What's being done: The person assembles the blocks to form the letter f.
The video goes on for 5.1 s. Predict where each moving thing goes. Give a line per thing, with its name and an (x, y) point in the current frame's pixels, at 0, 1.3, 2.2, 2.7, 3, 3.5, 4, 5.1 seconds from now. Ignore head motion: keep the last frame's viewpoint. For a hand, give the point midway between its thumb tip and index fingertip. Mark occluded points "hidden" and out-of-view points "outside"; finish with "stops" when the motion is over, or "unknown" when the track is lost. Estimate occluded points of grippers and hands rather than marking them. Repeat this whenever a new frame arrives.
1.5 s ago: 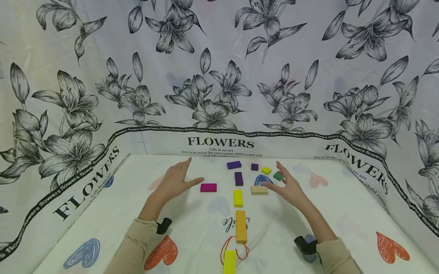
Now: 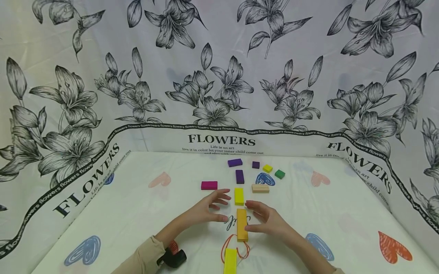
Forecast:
left hand: (225, 204) (220, 201) (227, 247) (227, 258) (227, 260) (226, 262) (225, 263) (226, 258)

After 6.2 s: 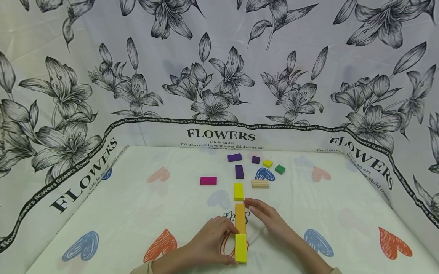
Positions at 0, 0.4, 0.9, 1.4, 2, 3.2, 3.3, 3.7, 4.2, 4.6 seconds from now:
left hand: (234, 250) (234, 251) (235, 251) (234, 250) (234, 249) (233, 249) (233, 249) (229, 227) (217, 198) (233, 222)

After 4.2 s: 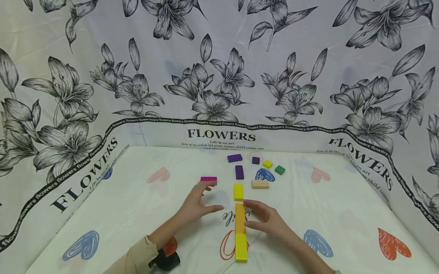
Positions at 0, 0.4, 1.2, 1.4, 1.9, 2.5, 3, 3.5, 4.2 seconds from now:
left hand: (217, 198) (234, 222) (235, 228) stops
right hand: (239, 212) (243, 200) (237, 189) (236, 190) stops

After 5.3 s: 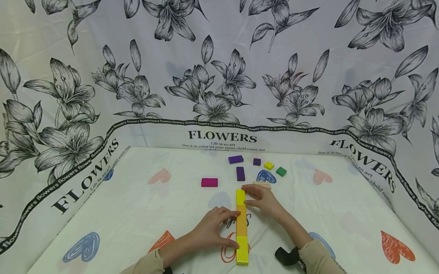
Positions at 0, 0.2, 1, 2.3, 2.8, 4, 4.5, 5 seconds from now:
natural wood block: (262, 184) (262, 184) (262, 184) (262, 184) (262, 186) (254, 192) stops
right hand: (238, 195) (239, 195) (243, 188) (262, 183) (262, 184) (255, 190) stops

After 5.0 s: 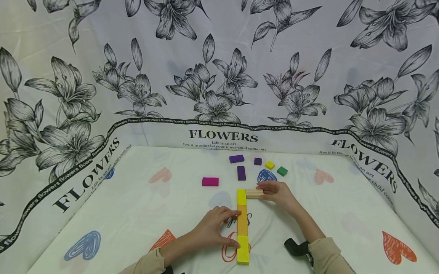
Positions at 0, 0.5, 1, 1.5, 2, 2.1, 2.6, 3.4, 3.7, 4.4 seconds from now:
left hand: (237, 231) (237, 230) (237, 230) (237, 230) (235, 225) (234, 223) (219, 198) (203, 182) stops
right hand: (255, 191) (254, 191) (254, 191) (251, 189) (239, 204) (238, 206) (237, 209) stops

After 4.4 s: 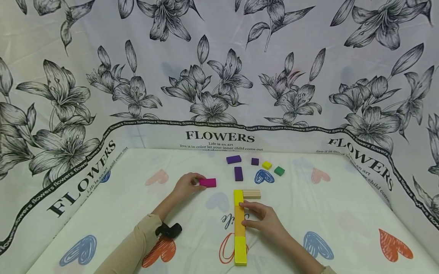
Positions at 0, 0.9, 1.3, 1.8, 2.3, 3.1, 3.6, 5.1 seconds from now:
magenta rectangular block: (208, 183) (221, 192) (223, 193) stops
left hand: (200, 184) (214, 193) (216, 194) (218, 195) (219, 195) (220, 181) (226, 174) (232, 175)

